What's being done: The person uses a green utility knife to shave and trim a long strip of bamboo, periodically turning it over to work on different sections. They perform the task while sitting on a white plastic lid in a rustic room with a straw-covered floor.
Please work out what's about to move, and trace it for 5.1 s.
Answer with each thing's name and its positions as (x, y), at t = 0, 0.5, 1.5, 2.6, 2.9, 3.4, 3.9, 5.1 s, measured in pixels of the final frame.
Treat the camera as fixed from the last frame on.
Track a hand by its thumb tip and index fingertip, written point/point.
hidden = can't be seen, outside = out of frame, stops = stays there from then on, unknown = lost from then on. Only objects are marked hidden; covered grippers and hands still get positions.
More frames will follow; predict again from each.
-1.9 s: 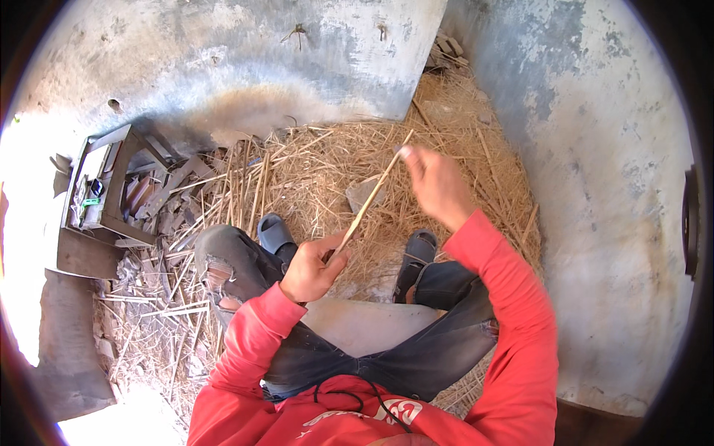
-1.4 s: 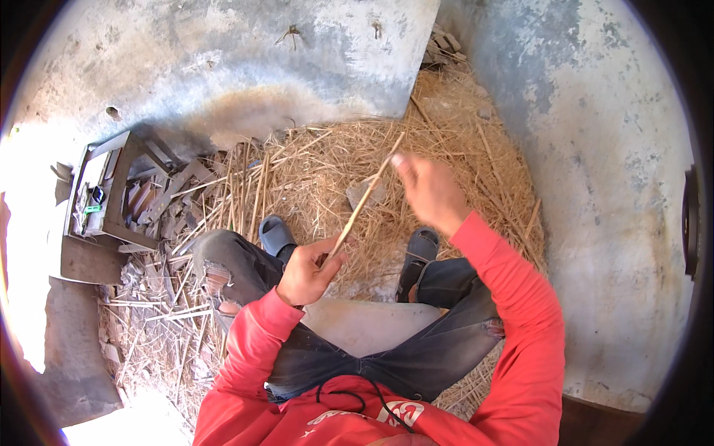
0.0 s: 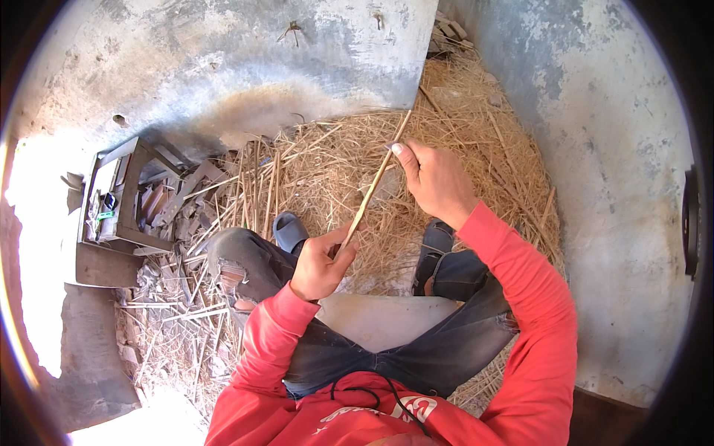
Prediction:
long bamboo strip: (354, 226) (350, 225) (346, 227) (339, 226) (350, 226) (332, 224) (324, 209) (347, 234)
green utility knife: (394, 145) (369, 207) (400, 184) (402, 188) (390, 197) (384, 203) (384, 258) (386, 190)
left hand: (354, 246)/(358, 230) (354, 246)/(359, 227) (350, 236)/(360, 224) (336, 224)/(357, 227) (344, 227)/(360, 235) (330, 216)/(345, 224) (322, 202)/(338, 210) (357, 235)/(354, 214)
right hand: (388, 162)/(402, 179) (365, 199)/(385, 222) (369, 209)/(384, 189) (374, 213)/(390, 210) (363, 214)/(375, 210) (358, 239)/(379, 221) (384, 285)/(400, 273) (378, 198)/(397, 203)

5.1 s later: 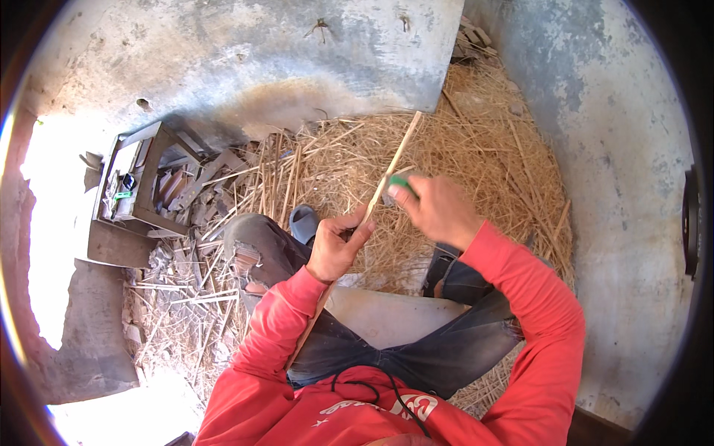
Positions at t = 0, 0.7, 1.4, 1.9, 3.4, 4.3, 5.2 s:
green utility knife: (402, 185) (433, 161) (389, 199) (384, 199) (389, 207) (406, 169) (445, 136)
left hand: (371, 228)/(369, 208) (371, 234)/(367, 215) (373, 235)/(368, 214) (374, 233)/(370, 211) (370, 223)/(371, 212) (366, 231)/(368, 219) (367, 240)/(370, 229)
right hand: (394, 192)/(412, 199) (428, 162)/(438, 182) (391, 195)/(405, 201) (383, 200)/(392, 213) (381, 211)/(398, 213) (399, 174)/(410, 179) (427, 143)/(434, 150)

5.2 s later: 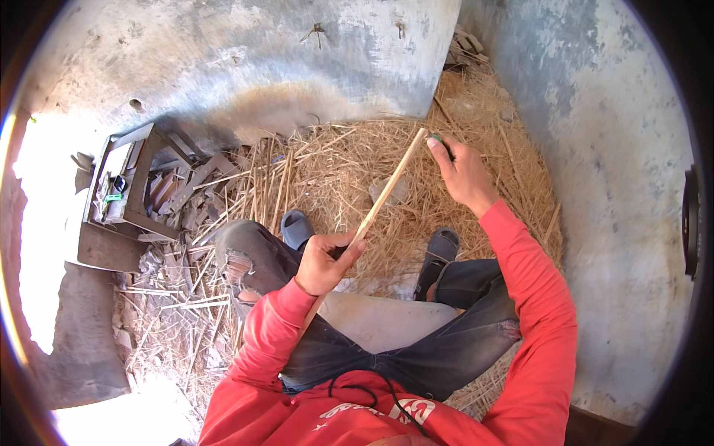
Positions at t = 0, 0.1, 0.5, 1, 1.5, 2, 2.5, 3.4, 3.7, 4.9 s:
long bamboo strip: (359, 235) (359, 234) (353, 232) (356, 234) (361, 236) (360, 234) (366, 249) (366, 242) (364, 236) (353, 232)
green utility knife: (440, 143) (427, 158) (402, 195) (403, 183) (451, 152) hidden hidden (422, 190) (392, 220) (521, 283)
left hand: (362, 246)/(365, 234) (363, 244)/(368, 233) (359, 241)/(365, 232) (361, 246)/(363, 233) (359, 249)/(370, 245) (356, 248)/(371, 245) (361, 258)/(375, 256) (357, 247)/(380, 253) (356, 240)/(377, 245) (348, 239)/(365, 241)
right hand: (423, 150)/(428, 156) (419, 158)/(424, 161) (391, 200)/(404, 198) (394, 181)/(404, 183) (448, 154)/(445, 171) (469, 142)/(467, 158) (447, 152)/(449, 173) (393, 197)/(402, 207) (383, 220)/(399, 221) (517, 274)/(518, 275)

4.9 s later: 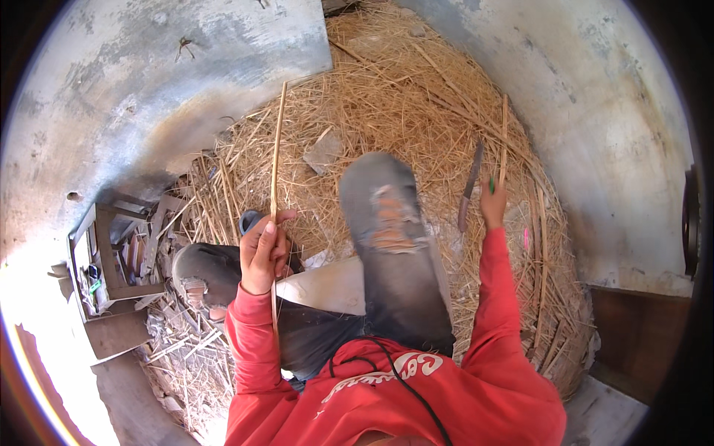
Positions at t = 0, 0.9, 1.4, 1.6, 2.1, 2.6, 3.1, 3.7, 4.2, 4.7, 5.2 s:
long bamboo strip: (273, 212) (223, 158) (200, 144) (206, 163) (214, 184) (125, 260) (103, 356) (284, 293) (295, 298) (93, 345) (298, 219)
green utility knife: (492, 185) (473, 198) (465, 204) (463, 208) (514, 268) (481, 233) (461, 240) (447, 228) (356, 269) (311, 298) (334, 188)
long dark-bladed knife: (470, 187) (470, 187) (467, 182) (468, 185) (528, 256) (526, 296) (526, 296) (526, 296) hidden hidden hidden
left hand: (269, 222)/(292, 214) (218, 167)/(242, 174) (194, 139)/(214, 136) (199, 150)/(218, 145) (207, 147)/(225, 137) (79, 209)/(95, 167) (92, 355)/(92, 321) (277, 303)/(299, 286) (284, 299)/(305, 282) (61, 374)/(50, 354) (266, 272)/(264, 237)
right hand: (483, 177)/(486, 178) (433, 261)/(438, 259) (457, 206)/(470, 205) (459, 208)/(467, 212) (506, 262)/(507, 269) (470, 230)/(474, 228) (446, 239)/(450, 235) (425, 218)/(422, 215) (324, 275)/(320, 266) (290, 308)/(285, 305) (308, 161)/(295, 154)

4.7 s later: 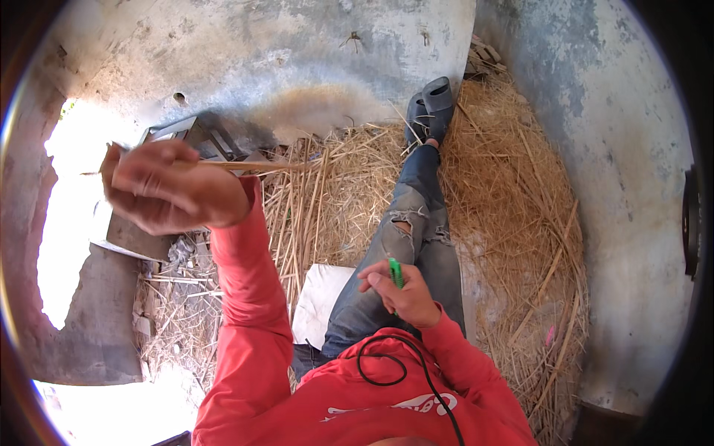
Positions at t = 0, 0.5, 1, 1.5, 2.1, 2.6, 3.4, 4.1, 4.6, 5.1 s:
long bamboo strip: (212, 166) (423, 205) (440, 150) (442, 138) (445, 179) (415, 126) (413, 138) (439, 197) (433, 166) (441, 174)
green utility knife: (396, 274) (458, 195) (443, 166) (411, 234) (546, 139) (420, 211) (404, 201) (520, 139) (455, 189) (463, 168)
left hand: (142, 157)/(145, 135) (378, 231)/(384, 208) (383, 240)/(397, 248) (393, 230)/(399, 237) (366, 269)/(376, 276) (377, 225)/(390, 222) (375, 241)/(384, 241) (338, 288)/(349, 288) (330, 273)/(343, 271) (331, 277)/(342, 273)
right hand: (375, 273)/(367, 271) (453, 166)/(439, 159) (437, 168)/(434, 177) (404, 236)/(420, 242) (523, 138)/(524, 155) (412, 218)/(432, 220) (401, 206)/(425, 210) (511, 144)/(520, 153) (444, 191)/(460, 197) (454, 169)/(469, 175)

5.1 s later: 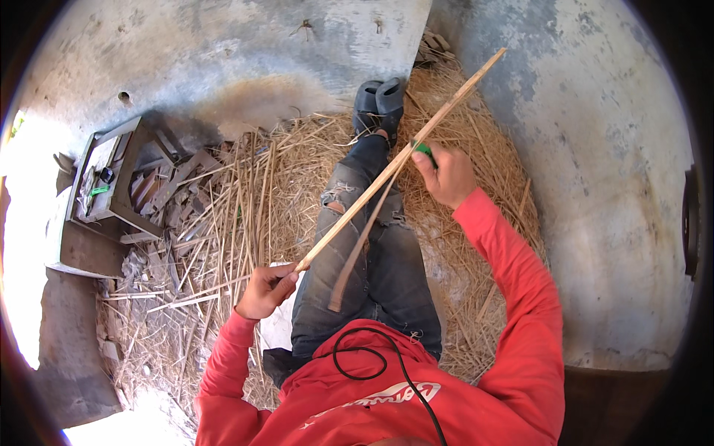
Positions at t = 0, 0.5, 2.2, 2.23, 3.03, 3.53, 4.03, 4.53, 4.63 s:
long bamboo strip: (402, 158) (393, 170) (403, 189) (375, 184) (376, 128) (376, 167) (387, 159) (390, 161) (394, 146)
green utility knife: (425, 152) (448, 134) hidden hidden (356, 221) (377, 192) (397, 165) (369, 219) (360, 244)
left hand: (296, 275)/(306, 270) (283, 285)/(292, 277) (291, 305)/(300, 300) (279, 306)/(288, 302) (334, 234)/(338, 229) (320, 276)/(331, 275) (332, 260)/(341, 261) (335, 263)/(345, 267) (336, 259)/(347, 264)
right hand: (417, 152)/(430, 158) (455, 126)/(466, 139) (530, 133)/(525, 153) (532, 133)/(526, 153) (349, 226)/(376, 228) (481, 114)/(482, 144) (380, 184)/(399, 202) (363, 232)/(385, 235) (356, 242)/(378, 243)

